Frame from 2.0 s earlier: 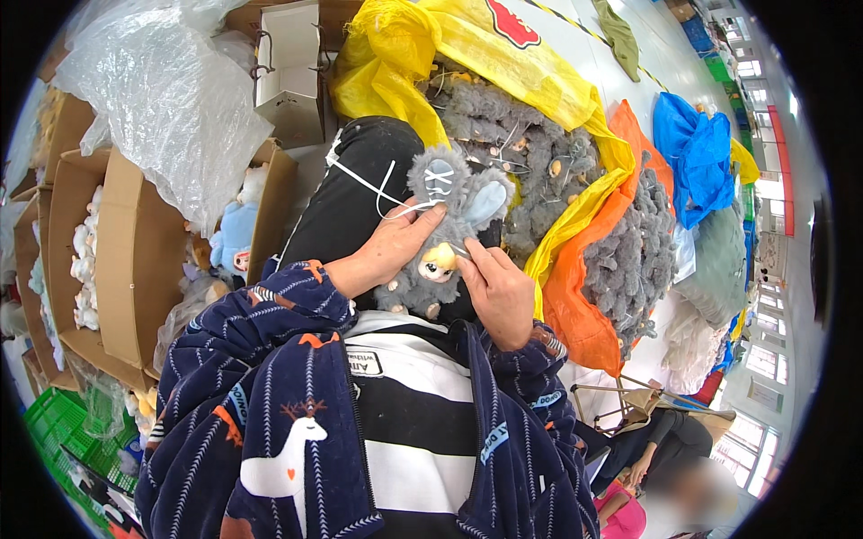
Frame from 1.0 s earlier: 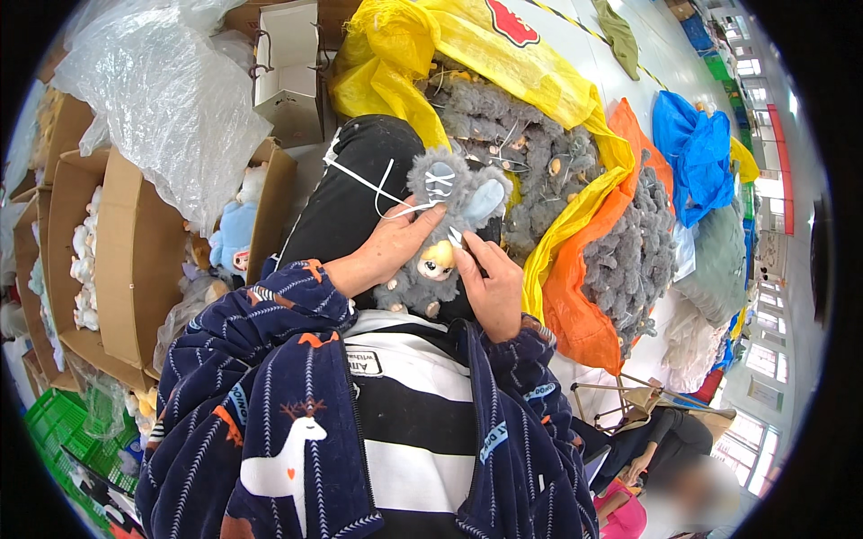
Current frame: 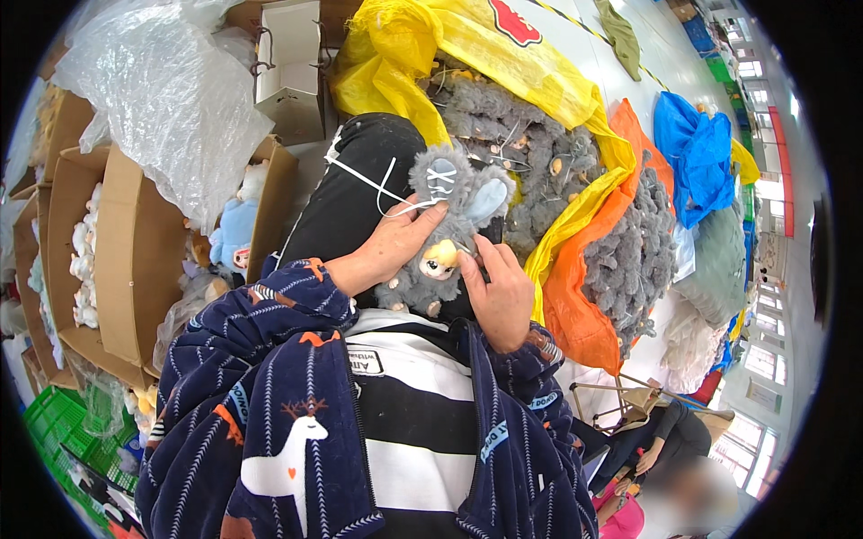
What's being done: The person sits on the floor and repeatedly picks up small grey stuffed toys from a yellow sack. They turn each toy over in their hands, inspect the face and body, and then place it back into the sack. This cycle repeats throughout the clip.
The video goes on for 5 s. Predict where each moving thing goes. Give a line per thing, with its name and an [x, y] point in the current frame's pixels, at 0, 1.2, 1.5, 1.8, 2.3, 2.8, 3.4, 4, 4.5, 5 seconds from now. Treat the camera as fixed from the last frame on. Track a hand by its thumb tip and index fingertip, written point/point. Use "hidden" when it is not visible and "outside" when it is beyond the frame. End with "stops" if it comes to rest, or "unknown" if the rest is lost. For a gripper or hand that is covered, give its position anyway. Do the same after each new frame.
grey plush bunny doll: [440, 237] [443, 238] [438, 236] [446, 235] [456, 235] [432, 209] [424, 185] [402, 180] [412, 189] [597, 198]
small metal thread snips: [475, 260] [484, 247] [468, 235] [518, 233] [519, 225] [483, 274] [477, 271] [448, 289] [457, 268] hidden
left hand: [443, 208]/[450, 203] [445, 206]/[454, 202] [445, 208]/[451, 203] [441, 236]/[450, 203] [428, 289]/[432, 256] [428, 254]/[435, 231] [423, 227]/[423, 205] [391, 174]/[413, 163] [376, 162]/[412, 168] [433, 252]/[441, 232]
right hand: [465, 260]/[478, 241] [470, 250]/[474, 234] [454, 230]/[463, 224] [514, 224]/[503, 229] [496, 213]/[492, 202] [466, 263]/[470, 249] [441, 273]/[444, 255] [434, 285]/[440, 269] [429, 278]/[452, 243] [602, 258]/[601, 248]

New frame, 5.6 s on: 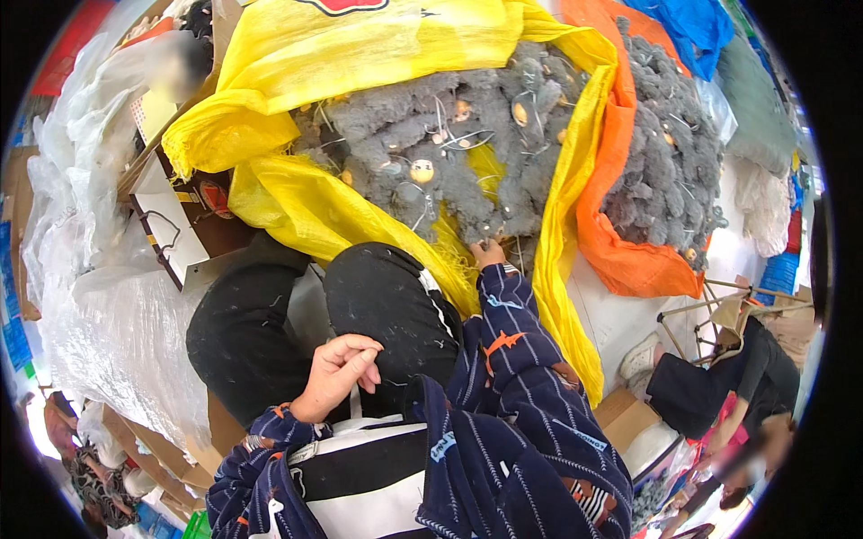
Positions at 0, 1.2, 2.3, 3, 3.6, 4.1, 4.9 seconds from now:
grey plush bunny doll: [483, 226] [375, 341] [352, 326] [346, 325] [307, 331] [337, 322] [345, 311]
small metal thread snips: hidden [460, 323] [439, 377] [429, 388] [398, 393] [434, 352] [439, 346]
left hand: [368, 353]/[379, 348] [385, 393]/[377, 344] [371, 379]/[362, 330] [357, 356]/[358, 318] [300, 355]/[311, 311] [373, 375]/[344, 321] [378, 382]/[350, 313]
right hand: [471, 243]/[481, 242] [415, 335]/[427, 297] [414, 379]/[420, 355] [404, 391]/[412, 365] [405, 384]/[389, 384] [393, 378]/[408, 329] [407, 366]/[413, 320]

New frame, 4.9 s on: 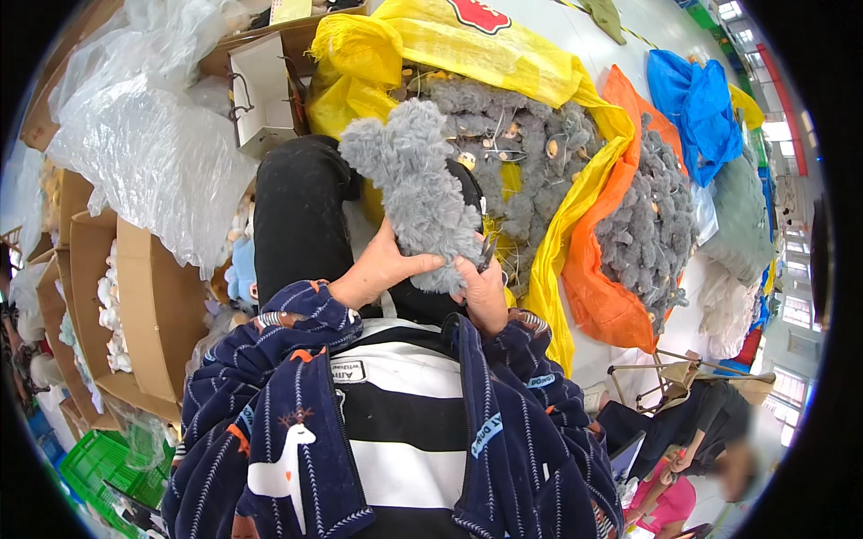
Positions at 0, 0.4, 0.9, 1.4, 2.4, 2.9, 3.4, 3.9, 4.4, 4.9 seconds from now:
grey plush bunny doll: [423, 198] [546, 172] hidden hidden hidden hidden hidden hidden hidden hidden
grey plush bunny doll: hidden hidden hidden [425, 145] [425, 220] [435, 239] [436, 249] [438, 245] [429, 254] [424, 255]
small metal thread snips: [484, 253] [507, 224] [523, 202] hidden hidden [486, 222] [480, 241] [468, 288] [456, 230] [459, 232]
left hand: [435, 260]/[422, 205] [404, 241]/[405, 206] [405, 226]/[410, 206] [419, 243]/[429, 233] [416, 268]/[427, 228] [432, 264]/[429, 221] [431, 255]/[426, 214] [427, 244]/[433, 215] [426, 236]/[429, 232] [422, 230]/[429, 238]
right hand: [458, 259]/[464, 233] [586, 241]/[576, 228] [513, 190]/[507, 192] [448, 141]/[442, 150] [447, 263]/[449, 252] [461, 222]/[457, 212] [460, 245]/[465, 238] [444, 289]/[444, 282] [438, 236]/[444, 228] [438, 229]/[441, 232]

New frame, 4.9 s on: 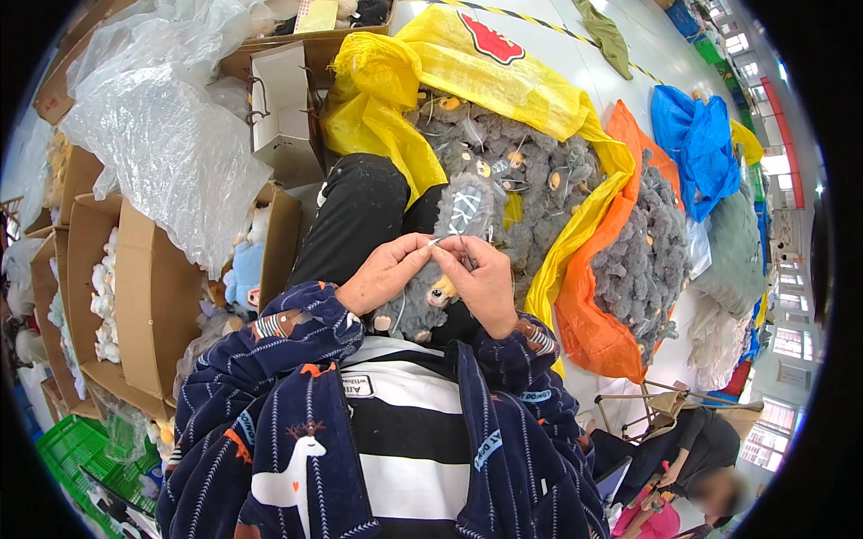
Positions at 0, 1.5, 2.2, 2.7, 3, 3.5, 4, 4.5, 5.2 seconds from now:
small metal thread snips: [465, 256] [501, 238] [503, 223] [496, 220] [520, 217] [482, 231] [484, 231] [481, 227] [474, 231]
left hand: [430, 251]/[435, 259] [443, 243]/[448, 236] [451, 229]/[457, 218] [456, 208]/[462, 198] [451, 195]/[461, 190] stops
right hand: [445, 252]/[448, 254] [479, 234]/[478, 228] [483, 216]/[480, 212] [472, 215]/[475, 214] [491, 216]/[485, 211] [468, 224]/[479, 202] [469, 222]/[478, 204] [468, 218]/[471, 202] [463, 228]/[470, 213]

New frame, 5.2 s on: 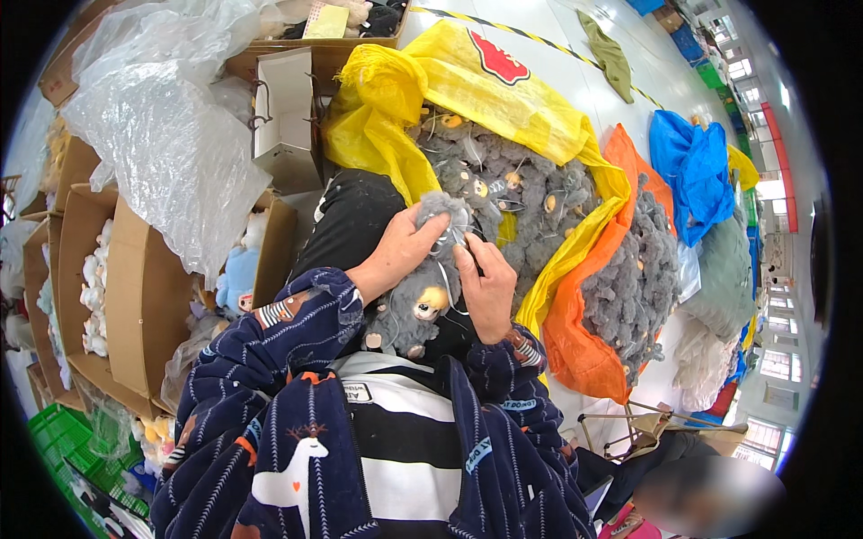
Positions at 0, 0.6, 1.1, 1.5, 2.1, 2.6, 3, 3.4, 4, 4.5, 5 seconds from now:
grey plush bunny doll: [423, 280] [426, 280] [426, 284] [429, 285] [441, 258] [444, 248] [441, 249] [443, 246] [408, 221] [434, 236] [433, 253]
small metal thread snips: [471, 255] [480, 255] [488, 255] [481, 309] [498, 296] [500, 294] [491, 318] [482, 331] [430, 319] [483, 294] [493, 300]
left hand: [446, 219]/[456, 212] [448, 220]/[458, 214] [440, 255]/[444, 248] [419, 340]/[420, 298] [432, 299]/[440, 280] [427, 296]/[445, 266] [432, 279]/[447, 268] [431, 275]/[444, 268] [434, 257]/[439, 232] [440, 279]/[439, 239] [408, 236]/[420, 234]
right hand: [460, 252]/[467, 237] [472, 243]/[471, 234] [468, 251]/[467, 246] [461, 305]/[463, 306] [478, 297]/[465, 292] [468, 297]/[469, 296] [467, 307]/[481, 288] [453, 345]/[453, 345] [432, 312]/[425, 297] [450, 299]/[468, 270] [471, 306]/[476, 283]

